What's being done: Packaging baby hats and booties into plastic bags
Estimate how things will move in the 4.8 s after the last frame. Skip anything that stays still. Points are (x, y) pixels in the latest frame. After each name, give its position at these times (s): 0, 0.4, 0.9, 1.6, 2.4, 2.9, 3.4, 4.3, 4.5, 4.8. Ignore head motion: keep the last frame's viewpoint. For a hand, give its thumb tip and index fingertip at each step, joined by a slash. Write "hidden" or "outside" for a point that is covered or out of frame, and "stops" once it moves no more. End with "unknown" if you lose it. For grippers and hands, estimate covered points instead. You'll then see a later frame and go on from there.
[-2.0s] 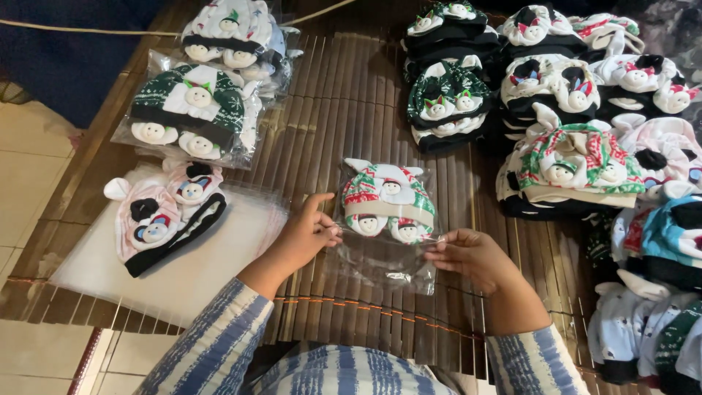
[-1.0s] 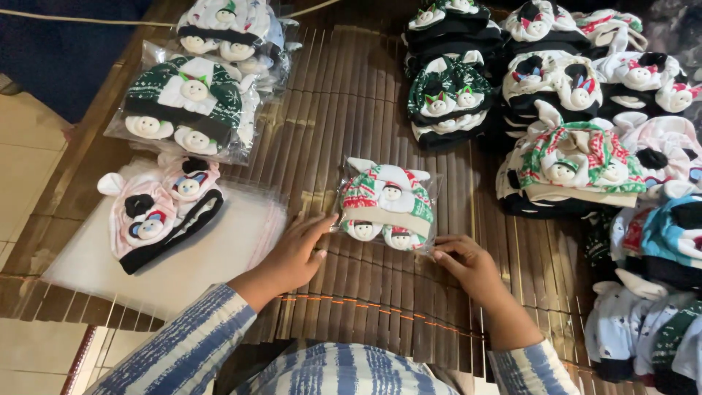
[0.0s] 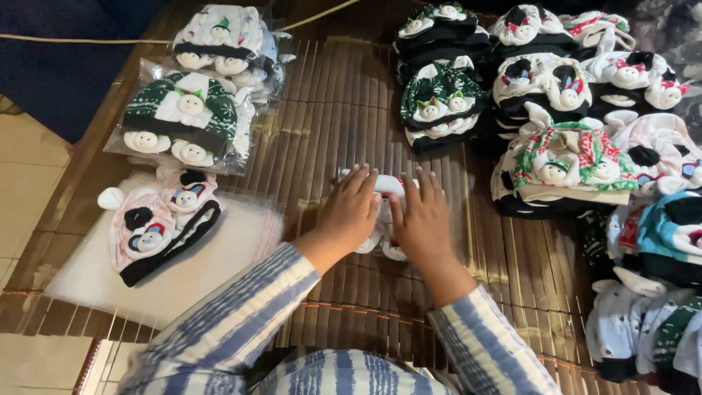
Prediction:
left hand: (378, 199)/(376, 172) (391, 198)/(385, 171) (387, 196)/(383, 173) (382, 199)/(380, 175) (381, 199)/(377, 173) (357, 181)/(357, 160) (379, 211)/(381, 184) (376, 211)/(378, 182) (376, 215)/(378, 185) (370, 206)/(368, 178)
right hand: (392, 199)/(404, 177) (390, 201)/(399, 177) (388, 203)/(397, 178) (384, 203)/(389, 179) (387, 201)/(390, 175) (399, 194)/(410, 173) (384, 212)/(388, 184) (382, 211)/(383, 188) (383, 213)/(384, 190) (399, 203)/(405, 180)

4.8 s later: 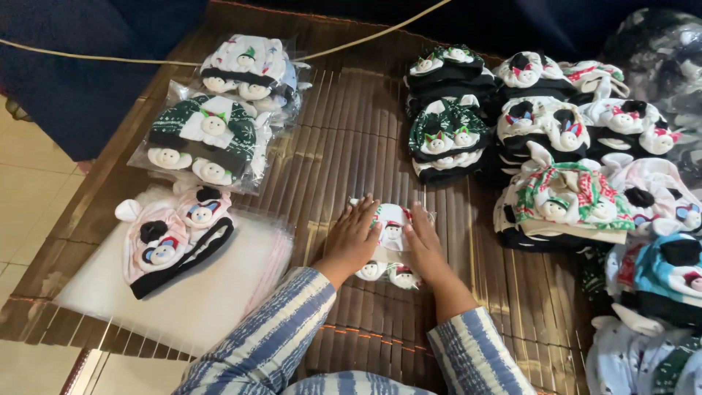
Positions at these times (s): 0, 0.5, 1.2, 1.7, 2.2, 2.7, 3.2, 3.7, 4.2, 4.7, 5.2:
bagged red-green-white hat and booties set: (389, 242) (391, 242) (383, 254) (366, 233) (208, 132) (205, 133) (199, 130) stops
dark green and white baby hat with ears: (448, 127) (448, 127) (448, 127) (448, 127) (448, 127) (448, 127) (448, 127) (448, 127) (452, 122) (439, 116) (448, 96)
left hand: (379, 226)/(378, 199) (369, 245)/(369, 224) (348, 242)/(345, 239) (324, 233)/(325, 204) (160, 126)/(161, 101) (237, 115)/(213, 87) (281, 113)/(262, 74) (379, 214)/(377, 190) stops
right hand: (407, 224)/(413, 203) (381, 293)/(378, 245) (391, 295)/(384, 263) (397, 301)/(400, 263) (402, 294)/(411, 258) (399, 294)/(408, 258) (398, 293)/(406, 260) (434, 221)/(437, 206) (429, 165)/(427, 143) (441, 128)/(446, 121) (454, 94)/(457, 83)

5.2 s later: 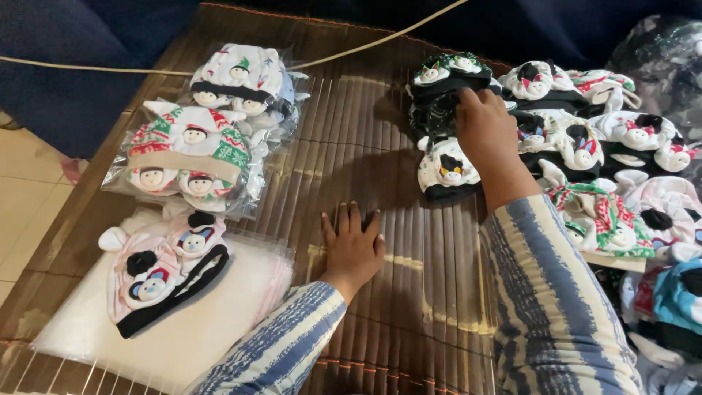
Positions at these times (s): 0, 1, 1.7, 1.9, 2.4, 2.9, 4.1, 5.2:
dark green and white baby hat with ears: (452, 112) (403, 285) (395, 280) (395, 290) (395, 290) (393, 286) stops
dark green bootie with bunny face: hidden (423, 299) (417, 285) (422, 290) (458, 278) stops
dark green bootie with bunny face: hidden (386, 296) (376, 283) (375, 284) (335, 258) hidden (330, 262) (330, 262)
left hand: (379, 238)/(377, 215) (363, 225)/(370, 216) (380, 326)/(400, 293) (371, 306)/(388, 283) (330, 285)/(346, 263) (356, 248)/(361, 236) (417, 240)/(407, 239) (380, 325)/(394, 296)
right hand: (459, 111)/(462, 99) (380, 325)/(375, 295) (408, 317)/(403, 296) (435, 300)/(430, 293) (462, 301)/(457, 285) (424, 333)/(416, 305) (406, 335)/(406, 326) (453, 313)/(445, 284)

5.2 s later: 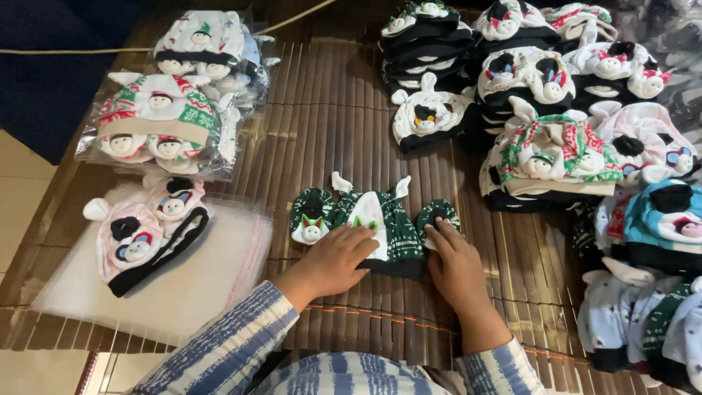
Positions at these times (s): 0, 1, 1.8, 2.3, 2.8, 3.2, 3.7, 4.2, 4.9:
dark green and white baby hat with ears: (375, 228) (379, 217) (381, 220) (378, 218) (392, 220) (389, 218) (380, 220) (380, 214) (381, 220)
dark green bootie with bunny face: (438, 221) (399, 246) (403, 259) (397, 260) (407, 262) stops
dark green bootie with bunny face: (311, 216) (311, 216) (311, 216) (311, 216) (320, 205) (366, 204) (397, 228) (372, 231) (367, 253)
left hand: (366, 269)/(376, 240) (381, 230)/(391, 214) (383, 247)/(399, 232) (373, 252)/(390, 236) (399, 262)/(406, 242) (381, 255)/(392, 241) (364, 243)/(366, 237) (358, 220)/(359, 215) (361, 233)/(367, 231)
right hand: (435, 254)/(425, 226) (389, 279)/(383, 253) (413, 275)/(405, 262) (405, 257)/(399, 240) (315, 238)/(306, 209) (378, 205)/(371, 187) (394, 269)/(391, 241) (364, 274)/(356, 243) (354, 271)/(361, 258)

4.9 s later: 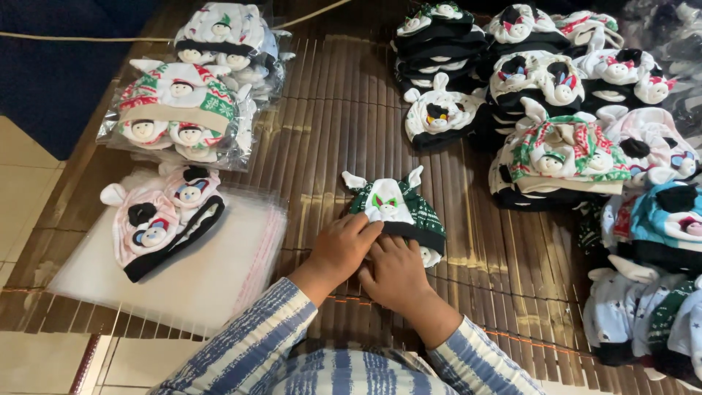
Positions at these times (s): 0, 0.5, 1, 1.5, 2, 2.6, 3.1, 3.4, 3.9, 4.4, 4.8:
left hand: (375, 227)/(381, 225) (357, 238)/(372, 232) (360, 243)/(370, 236) (363, 238)/(369, 228) (359, 231)/(370, 225) (364, 242)/(374, 228) (409, 257)/(423, 229) (411, 260)/(429, 236) (411, 262)/(415, 247) (398, 230)/(404, 216) (398, 253)/(399, 207)
right hand: (365, 265)/(372, 252) (381, 263)/(375, 247) (382, 255)/(374, 243) (433, 250)/(432, 228) (435, 250)/(436, 245) (432, 256)/(436, 251) (430, 185)/(425, 176) (430, 176)/(428, 171) (375, 179)/(383, 176) (399, 183)/(398, 169) (404, 241)/(401, 214)

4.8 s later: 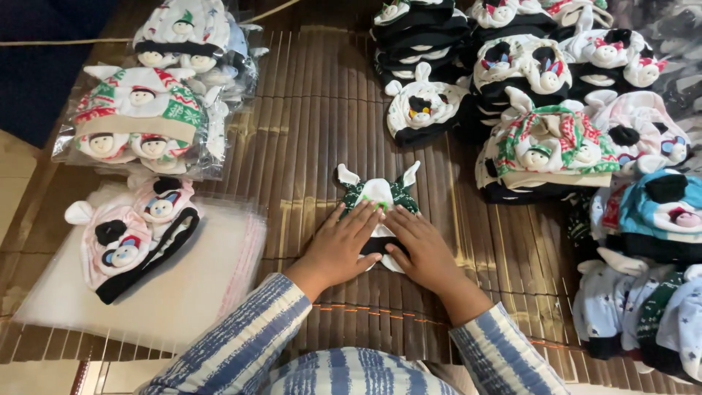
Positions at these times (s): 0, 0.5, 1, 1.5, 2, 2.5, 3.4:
dark green and white baby hat with ears: (380, 216) (375, 221) (373, 223) stops
clear empty plastic bag: hidden hidden hidden (155, 270) (156, 275) (163, 283) (317, 235)
left hand: (380, 258)/(379, 211) (370, 246)/(366, 205) (363, 256)/(359, 215) (265, 273)/(243, 254) (214, 279)/(210, 278) (220, 273)/(211, 275) (221, 263)/(200, 235)
right hand: (384, 246)/(381, 218) (385, 254)/(386, 220) (388, 262)/(388, 224) (391, 266)/(394, 232) (291, 291)/(280, 262) (224, 255)/(238, 229) (388, 226)/(380, 210)

